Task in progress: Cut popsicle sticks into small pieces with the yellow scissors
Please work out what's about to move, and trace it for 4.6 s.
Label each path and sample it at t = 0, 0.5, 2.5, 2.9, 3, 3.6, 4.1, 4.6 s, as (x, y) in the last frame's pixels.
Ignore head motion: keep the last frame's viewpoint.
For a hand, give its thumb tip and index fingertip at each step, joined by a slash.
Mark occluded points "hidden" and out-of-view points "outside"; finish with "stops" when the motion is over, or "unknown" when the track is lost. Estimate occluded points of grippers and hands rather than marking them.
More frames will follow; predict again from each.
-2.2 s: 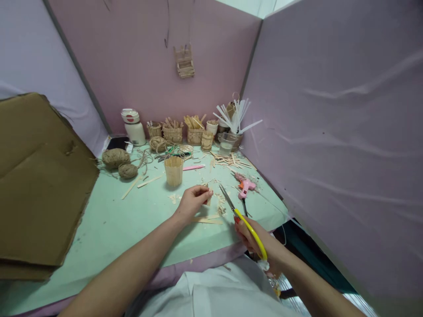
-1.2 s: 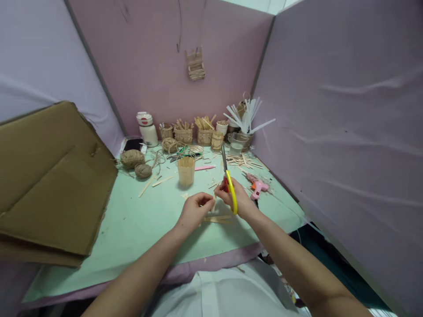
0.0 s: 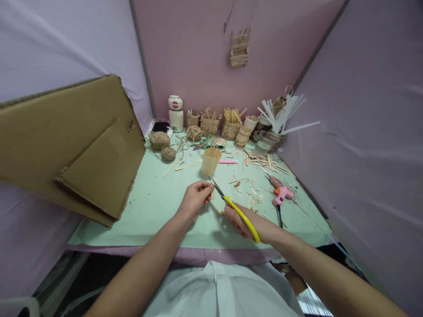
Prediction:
yellow-handled scissors: (231, 204) (230, 204) (269, 208) (274, 209) (278, 209) (288, 210) (291, 208) (297, 203)
short wooden popsicle stick: (212, 187) (212, 188) (245, 225) (250, 227) (254, 226) (263, 227) (264, 221) (270, 212)
left hand: (217, 185)/(214, 189) (217, 185)/(214, 190) (244, 221)/(243, 223) (247, 220)/(250, 220) (232, 202)/(238, 200) (206, 183)/(212, 184) (253, 204)/(253, 206) (274, 214)/(267, 213)
right hand: (220, 209)/(232, 218) (219, 206)/(230, 218) (249, 221)/(259, 222) (253, 220)/(263, 222) (256, 220)/(265, 221) (267, 221)/(276, 220) (268, 215)/(278, 216) (269, 206)/(278, 209)

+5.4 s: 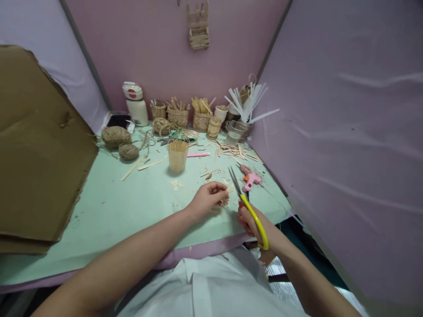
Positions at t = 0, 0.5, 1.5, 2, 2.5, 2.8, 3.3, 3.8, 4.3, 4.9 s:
yellow-handled scissors: (246, 203) (244, 204) (241, 207) (243, 208) (245, 211) (247, 208) (265, 193) (251, 202) (239, 210) (238, 209)
short wooden popsicle stick: (229, 190) (225, 188) (226, 188) (226, 188) (225, 190) (225, 191) (235, 204) (226, 189) stops
left hand: (230, 192)/(227, 191) (228, 189)/(225, 187) (229, 191)/(226, 188) (229, 191)/(227, 188) (226, 191)/(226, 192) (228, 193)/(227, 192) (236, 205)/(236, 206) (230, 194)/(229, 194) (228, 189)/(223, 193) (229, 192)/(224, 194)

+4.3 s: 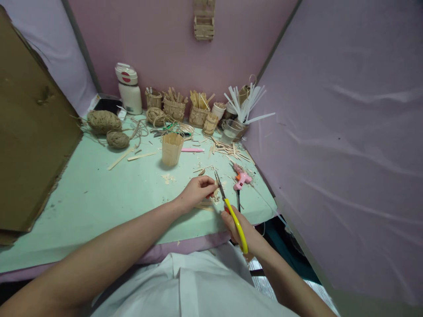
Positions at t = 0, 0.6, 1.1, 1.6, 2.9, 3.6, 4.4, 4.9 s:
yellow-handled scissors: (229, 207) (229, 206) (229, 206) (231, 207) (236, 204) (233, 206) (233, 207) (240, 198)
right hand: (220, 211)/(225, 219) (220, 211)/(223, 220) (220, 212)/(224, 221) (223, 213)/(228, 223) (233, 204)/(231, 219) (230, 209)/(228, 221) (229, 211)/(230, 224) (231, 200)/(233, 211)

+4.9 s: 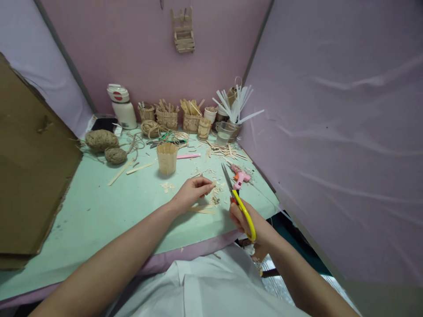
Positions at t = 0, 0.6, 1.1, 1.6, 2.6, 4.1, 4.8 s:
yellow-handled scissors: (237, 198) (217, 210) (196, 207) (185, 204) (184, 206) (213, 201) (240, 187)
short wooden popsicle stick: (214, 185) (170, 182) (165, 189) (165, 190) (167, 195) (192, 214) (216, 191)
left hand: (215, 186)/(213, 187) (175, 182)/(172, 182) (170, 187)/(167, 189) (170, 189)/(168, 192) (172, 191)/(169, 194) (195, 211)/(191, 212) (223, 188)/(218, 191)
right hand: (228, 201)/(233, 212) (210, 214)/(216, 228) (184, 213)/(201, 227) (172, 210)/(193, 225) (172, 211)/(191, 225) (206, 203)/(217, 221) (227, 192)/(230, 196)

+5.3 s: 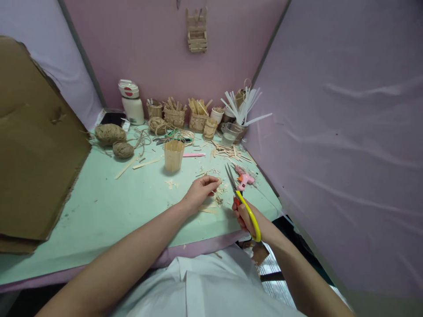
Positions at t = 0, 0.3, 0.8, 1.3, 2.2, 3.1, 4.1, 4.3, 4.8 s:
yellow-handled scissors: (241, 199) (236, 204) (234, 204) (233, 204) (238, 208) (239, 210) (255, 187) (254, 185) (240, 200)
short wooden popsicle stick: (219, 183) (219, 184) (221, 186) (220, 187) (220, 188) (220, 189) (227, 199) (230, 198) (222, 187)
left hand: (222, 182)/(221, 184) (223, 181)/(219, 183) (225, 184)/(221, 187) (225, 187)/(221, 188) (223, 186)/(221, 186) (223, 188)/(220, 189) (230, 200)/(229, 198) (232, 198)/(231, 200) (225, 185)/(221, 190)
right hand: (234, 204)/(234, 211) (227, 209)/(233, 217) (227, 209)/(232, 218) (226, 212)/(234, 219) (231, 214)/(236, 224) (233, 215)/(241, 228) (231, 197)/(241, 196) (231, 192)/(241, 193) (228, 203)/(234, 211)

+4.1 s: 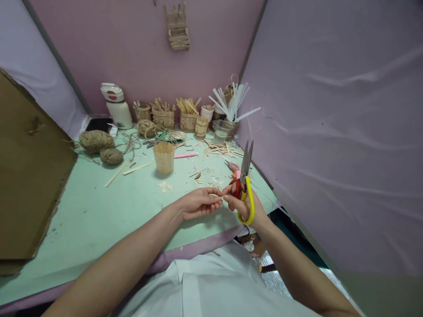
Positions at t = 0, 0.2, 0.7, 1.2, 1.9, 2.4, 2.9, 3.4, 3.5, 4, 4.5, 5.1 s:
yellow-handled scissors: (246, 183) (246, 181) (233, 197) (224, 202) (224, 204) (225, 205) (233, 199) (233, 199) (233, 199) (220, 205) (191, 211) (185, 211)
short wooden popsicle stick: (220, 197) (223, 196) (215, 186) (213, 186) (212, 185) (212, 186) (214, 185) (211, 180) (211, 180) (190, 186) (170, 193) (167, 194)
left hand: (223, 199)/(223, 196) (225, 196)/(225, 198) (217, 184)/(214, 189) (216, 182)/(213, 187) (213, 185)/(211, 188) (214, 187)/(210, 189) (217, 185)/(214, 189) (214, 179)/(212, 180) (213, 178)/(212, 180) (193, 185)/(190, 187) (172, 192)/(172, 195) (169, 191)/(168, 197)
right hand: (223, 195)/(234, 193) (223, 191)/(234, 190) (222, 201)/(229, 208) (215, 205)/(221, 215) (215, 207)/(222, 216) (216, 208)/(224, 219) (225, 201)/(231, 213) (226, 199)/(230, 216) (228, 201)/(228, 216) (212, 209)/(221, 216) (183, 222)/(198, 224) (175, 218)/(192, 226)

